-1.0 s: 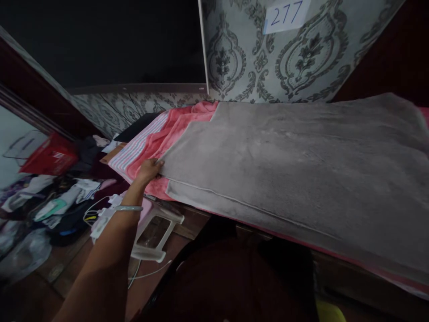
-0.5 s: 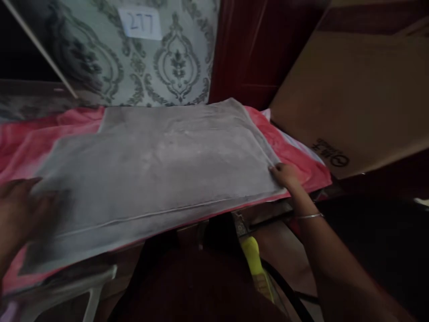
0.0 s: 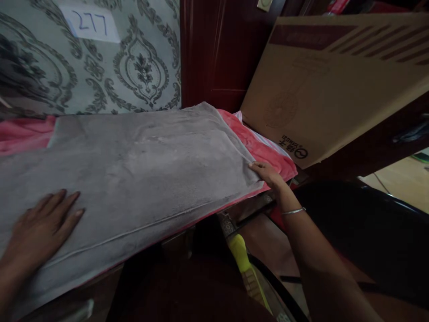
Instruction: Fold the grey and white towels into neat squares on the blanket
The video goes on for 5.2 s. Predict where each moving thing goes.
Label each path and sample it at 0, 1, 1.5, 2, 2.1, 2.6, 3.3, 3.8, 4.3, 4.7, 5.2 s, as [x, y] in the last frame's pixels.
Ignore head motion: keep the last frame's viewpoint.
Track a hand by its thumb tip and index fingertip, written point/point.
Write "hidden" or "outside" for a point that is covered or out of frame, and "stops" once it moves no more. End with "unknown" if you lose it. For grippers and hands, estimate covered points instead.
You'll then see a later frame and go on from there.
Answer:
right hand: [246, 165]/[250, 172] [247, 166]/[248, 171] [234, 165]/[234, 156] [217, 171]/[217, 160] [208, 170]/[207, 158] [207, 151]/[208, 143] [196, 150]/[198, 144] [197, 152]/[198, 145] [196, 150]/[197, 144] [160, 153]/[160, 143] [185, 145]/[187, 139]

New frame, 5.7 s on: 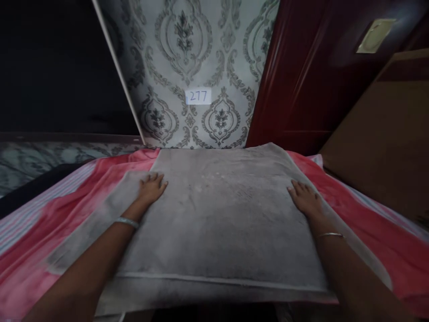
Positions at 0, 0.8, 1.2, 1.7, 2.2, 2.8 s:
left hand: [167, 182]/[164, 174] [173, 198]/[173, 186] [144, 236]/[143, 217] [177, 276]/[183, 252] [170, 268]/[180, 252] [169, 264]/[179, 254]
right hand: [288, 186]/[291, 181] [292, 188]/[294, 182] [284, 202]/[285, 197] [243, 272]/[239, 247] [248, 274]/[237, 258] [268, 276]/[250, 257]

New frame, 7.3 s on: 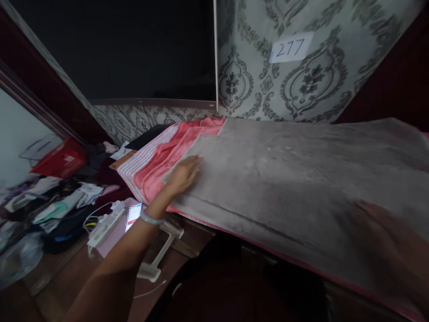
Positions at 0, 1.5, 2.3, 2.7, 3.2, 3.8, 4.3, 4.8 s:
left hand: [195, 170]/[201, 160] [233, 149]/[229, 142] [226, 137]/[221, 132] [232, 141]/[228, 136] [231, 142]/[227, 137] [232, 142]/[229, 138] [231, 145]/[230, 142] [205, 160]/[203, 151]

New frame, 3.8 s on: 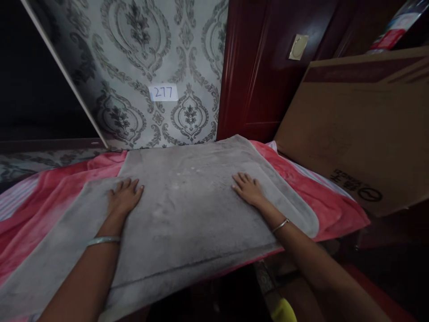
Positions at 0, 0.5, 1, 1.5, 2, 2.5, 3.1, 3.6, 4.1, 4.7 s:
left hand: [141, 186]/[138, 180] [139, 191]/[140, 185] [103, 227]/[99, 212] [91, 235]/[80, 222] [97, 231]/[96, 219] [177, 187]/[176, 176] [176, 188]/[172, 180] [106, 192]/[101, 189] [106, 189]/[100, 185] [106, 187]/[99, 184]
right hand: [234, 184]/[235, 175] [265, 195]/[266, 186] [265, 196]/[266, 188] [265, 197]/[267, 188] [263, 196]/[264, 188] [191, 187]/[191, 175] [189, 188]/[189, 179] [189, 188]/[189, 179] [185, 185]/[183, 176] [253, 172]/[254, 167]

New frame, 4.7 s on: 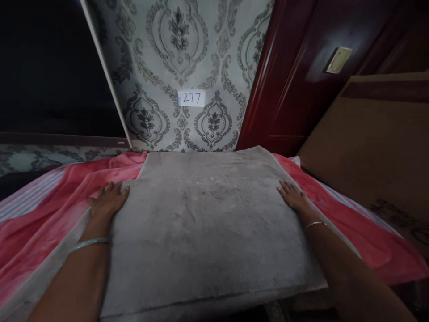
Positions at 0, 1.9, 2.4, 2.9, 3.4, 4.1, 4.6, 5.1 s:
right hand: [277, 188]/[277, 182] [248, 229]/[244, 212] [321, 235]/[315, 220] [289, 249]/[281, 229] [319, 285]/[315, 247] [286, 263]/[273, 236] [209, 227]/[204, 210] [209, 229]/[204, 212]

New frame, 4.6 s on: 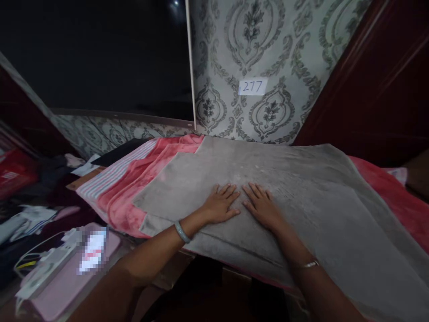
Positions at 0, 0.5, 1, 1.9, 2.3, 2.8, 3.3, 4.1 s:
left hand: [241, 212]/[241, 193] [202, 196]/[198, 181] [217, 178]/[216, 168] [203, 162]/[201, 156] unknown

